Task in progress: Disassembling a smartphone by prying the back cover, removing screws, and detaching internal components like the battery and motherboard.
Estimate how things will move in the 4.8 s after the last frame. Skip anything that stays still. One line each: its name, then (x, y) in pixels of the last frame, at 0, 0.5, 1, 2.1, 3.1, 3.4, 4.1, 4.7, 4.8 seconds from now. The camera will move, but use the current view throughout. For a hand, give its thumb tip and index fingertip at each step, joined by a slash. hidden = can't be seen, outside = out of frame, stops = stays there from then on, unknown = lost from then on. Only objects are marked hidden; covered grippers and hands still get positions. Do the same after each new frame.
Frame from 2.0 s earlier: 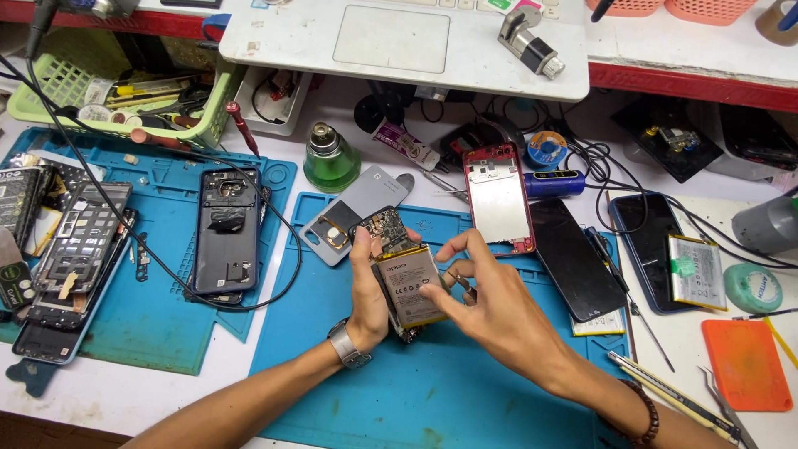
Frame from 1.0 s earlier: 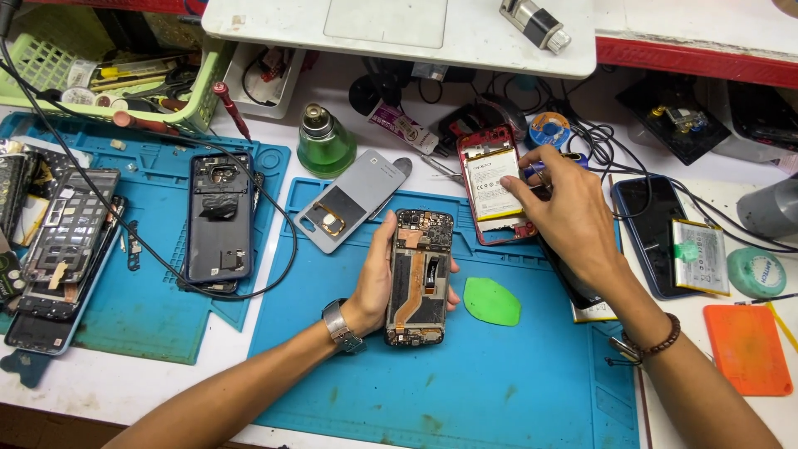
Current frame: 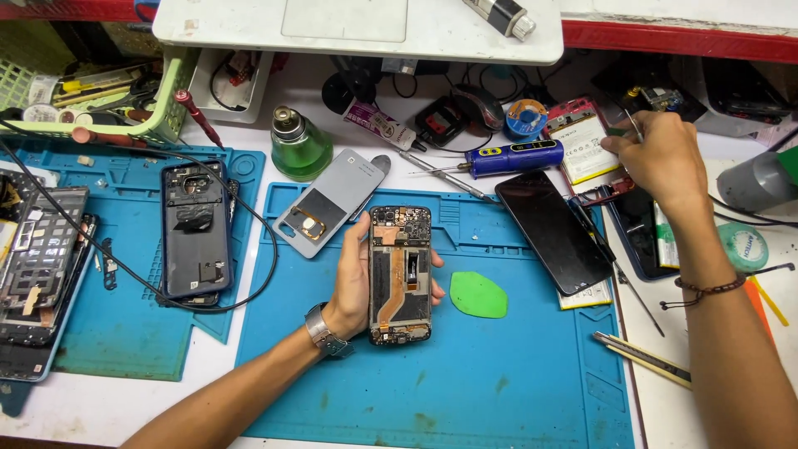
smartphone chassis with screen: (400, 276) (405, 275) (399, 277) (415, 309) (407, 318) stops
phone motherboard: (401, 227) (402, 226) (404, 229) (452, 213) (412, 220) (410, 218) (412, 229) (404, 221) (405, 222)
silver precision screwdriver: (633, 123) (507, 209) (464, 224) (499, 209) (477, 222) (470, 226) stops
small charging circuit board: (405, 332) (413, 332) (401, 336) (411, 365) (409, 371) stops
left hand: (366, 215)/(433, 256) (373, 219)/(433, 250) (374, 222)/(435, 249) (416, 255)/(408, 238) (404, 223)/(405, 224) (408, 232)/(413, 234) (415, 245)/(422, 235) (411, 234)/(415, 238) (412, 236)/(417, 241)
right hand: (608, 141)/(617, 134) (474, 218)/(461, 209) (445, 224)/(426, 215) (467, 238)/(469, 199) (433, 241)/(428, 206) (428, 224)/(425, 209) (431, 222)/(430, 218) (427, 215)/(419, 207) (428, 213)/(419, 210)

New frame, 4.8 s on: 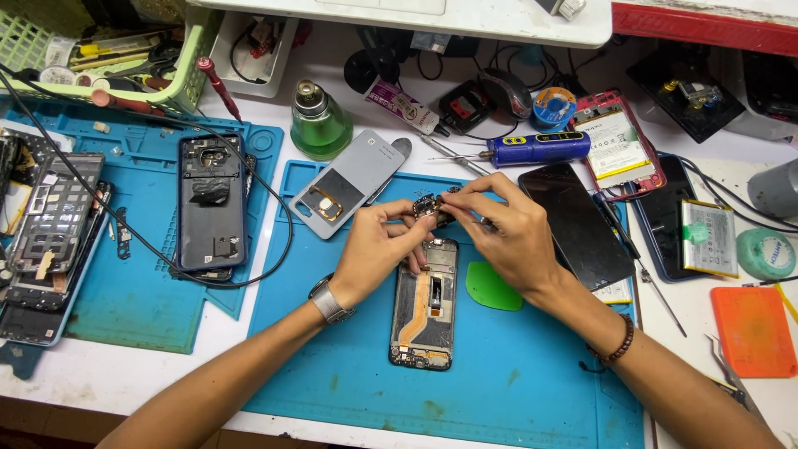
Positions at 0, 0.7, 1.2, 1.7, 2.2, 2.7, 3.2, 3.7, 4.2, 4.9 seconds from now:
phone motherboard: (428, 207) (419, 187) (428, 202) (433, 209) (434, 208) (437, 206) (437, 211) (413, 195) (427, 205) (437, 214)
silver precision screwdriver: (494, 211) (492, 211) (482, 201) (465, 225) (459, 234) (460, 228) (453, 233) (472, 197) (460, 219) (457, 230)
small camera module: (445, 201) (457, 188) hidden hidden hidden hidden hidden hidden hidden hidden
left hand: (434, 222)/(437, 227) (410, 198)/(416, 201) (414, 193)/(425, 203) (429, 213)/(444, 205) (434, 219)/(447, 208) (432, 218)/(445, 208) (433, 221)/(448, 210) (391, 191)/(409, 183) (417, 208)/(433, 195) (432, 226)/(446, 207)
right hand: (451, 198)/(443, 194) (460, 194)/(456, 191) (464, 194)/(457, 187) (451, 210)/(442, 205) (449, 219)/(449, 210) (449, 213)/(446, 205) (445, 221)/(448, 211) (467, 205)/(469, 197) (444, 211)/(439, 204) (447, 218)/(445, 210)

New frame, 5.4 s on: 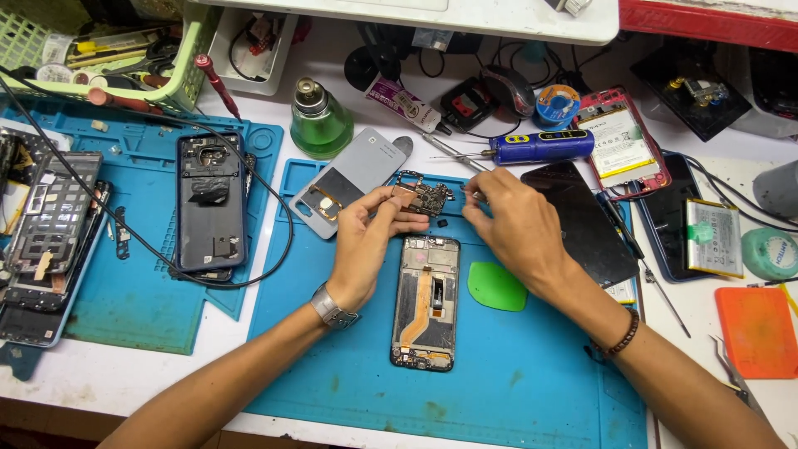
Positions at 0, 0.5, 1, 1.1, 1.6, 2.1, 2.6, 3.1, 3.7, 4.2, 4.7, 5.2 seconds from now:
smartphone chassis with screen: (425, 303) (425, 303) (425, 303) (425, 303) (425, 303) (425, 303) (425, 303) (428, 309) (426, 304) (430, 303) (439, 292) (427, 256)
phone motherboard: (421, 196) (428, 193) (421, 199) (421, 200) (456, 198) (505, 284) (508, 290) stops
silver precision screwdriver: (476, 196) (492, 201) (492, 203) (492, 203) (492, 206) (505, 245) (463, 236) (530, 188) (509, 202) (565, 170) (519, 212) (535, 241)
left hand: (397, 200)/(419, 190) (404, 199)/(420, 184) (398, 197)/(406, 149) (397, 197)/(406, 150) (403, 194)/(426, 167) (409, 198)/(433, 193) (415, 212)/(437, 209) (458, 251)/(426, 225) (459, 315)/(453, 217) (481, 301)/(444, 207) (440, 249)/(456, 225) (407, 196)/(434, 185)
right hand: (472, 203)/(473, 196) (454, 203)/(451, 183) (469, 210)/(452, 213) (465, 211)/(455, 217) (496, 205)/(492, 201) (516, 266)/(508, 249) (458, 250)/(452, 235) (534, 201)/(538, 210) (504, 236)/(524, 212) (574, 187)/(570, 173) (515, 246)/(521, 223) (559, 256)/(613, 208)

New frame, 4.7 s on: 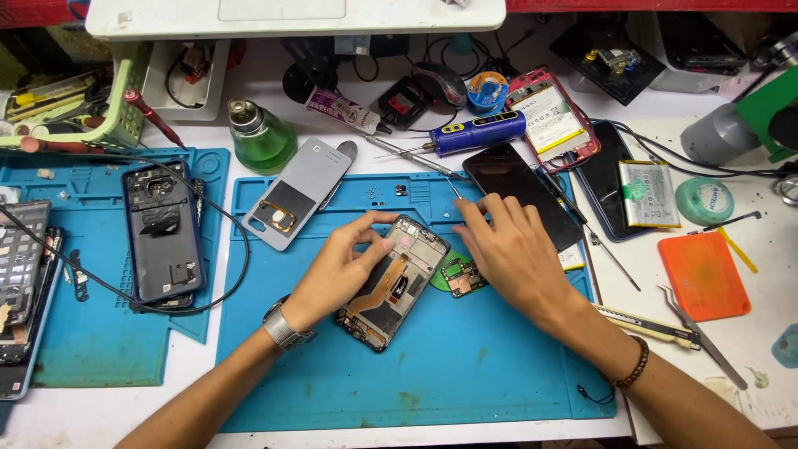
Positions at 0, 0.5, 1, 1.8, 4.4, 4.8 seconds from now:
smartphone chassis with screen: (393, 283) (373, 250) (372, 251) (376, 251) (372, 255) (365, 253)
silver precision screwdriver: (459, 196) (472, 219) stops
black smartphone: (521, 190) (513, 191) (513, 186) (655, 132) (652, 164) (652, 164)
left hand: (387, 242)/(400, 217) (341, 195)/(371, 182) (341, 195)/(373, 185) (387, 233)/(378, 185) (345, 189)/(401, 188) (328, 187)/(391, 183)
right hand: (460, 229)/(461, 206) (500, 232)/(544, 179) (506, 233)/(556, 186) (634, 159)/(685, 166) (533, 395)/(531, 384) (572, 205)/(569, 193)

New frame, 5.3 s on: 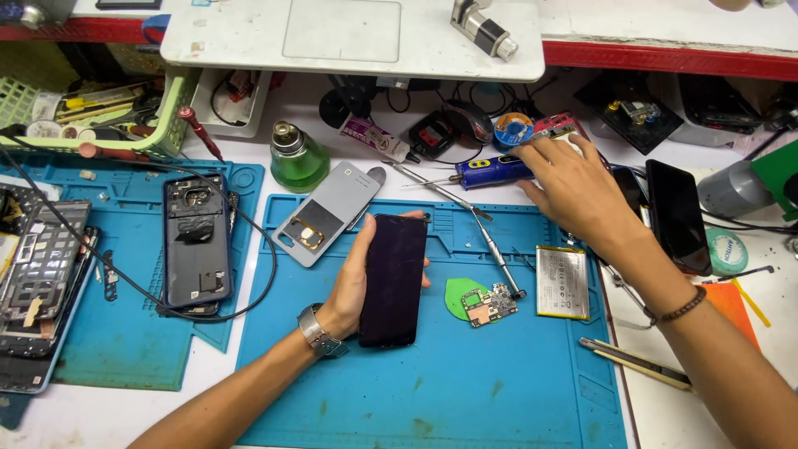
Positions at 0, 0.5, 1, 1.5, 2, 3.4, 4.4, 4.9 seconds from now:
smartphone chassis with screen: (393, 281) (422, 331) (410, 322) (325, 243) (354, 271) (390, 294) (390, 296) (380, 292)
blue rotary tool: (496, 170) (488, 155) (472, 162) (489, 172) stops
flat metal pry tool: (375, 176) (375, 176) (375, 176) (375, 176) (375, 176) (421, 193) (499, 256) (480, 255)
small charging circuit board: hidden hidden hidden (367, 304) (432, 243) (452, 231) stops
left hand: (370, 221)/(424, 217) (413, 271)/(474, 279) (396, 253)/(460, 263) (281, 175)/(354, 158) (315, 191)/(399, 194) (362, 220)/(426, 230) (349, 245)/(417, 236) (328, 262)/(397, 235)
right hand: (520, 185)/(514, 158) (493, 176)/(500, 152) (467, 174)/(476, 149) (370, 270)/(366, 265) (437, 260)/(440, 243) (459, 185)/(442, 171) (438, 250)/(445, 252) (419, 248)/(423, 237)

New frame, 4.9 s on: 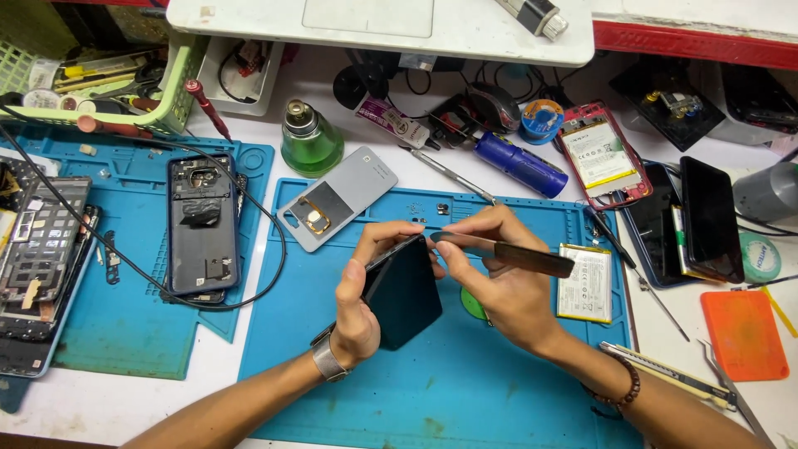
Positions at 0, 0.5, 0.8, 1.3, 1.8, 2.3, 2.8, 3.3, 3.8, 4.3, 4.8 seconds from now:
smartphone chassis with screen: (401, 292) (403, 290) (403, 291) (405, 293) (403, 289) (406, 289) (405, 292) (407, 290) (408, 267) (395, 250) (402, 259)
flat metal pry tool: (505, 253) (501, 254) (501, 259) (500, 293) (487, 251) (502, 217) (506, 215) (499, 227) (511, 214) (514, 247) (511, 265)
left hand: (347, 258)/(420, 230) (354, 266)/(421, 237) (355, 268)/(420, 239) (357, 273)/(415, 242) (359, 256)/(416, 233) (366, 235)/(430, 237) (367, 220)/(429, 241) (367, 230)/(428, 242) (372, 217)/(382, 213) (433, 251)/(368, 211) (432, 252)/(405, 202)
right hand: (443, 245)/(448, 234) (437, 253)/(446, 246) (438, 254)/(447, 250) (434, 257)/(438, 254) (434, 249)/(434, 240) (444, 241)/(443, 233) (445, 239)/(444, 235) (443, 238)/(443, 233) (452, 227)/(447, 227) (448, 250)/(452, 237) (445, 255)/(445, 243)

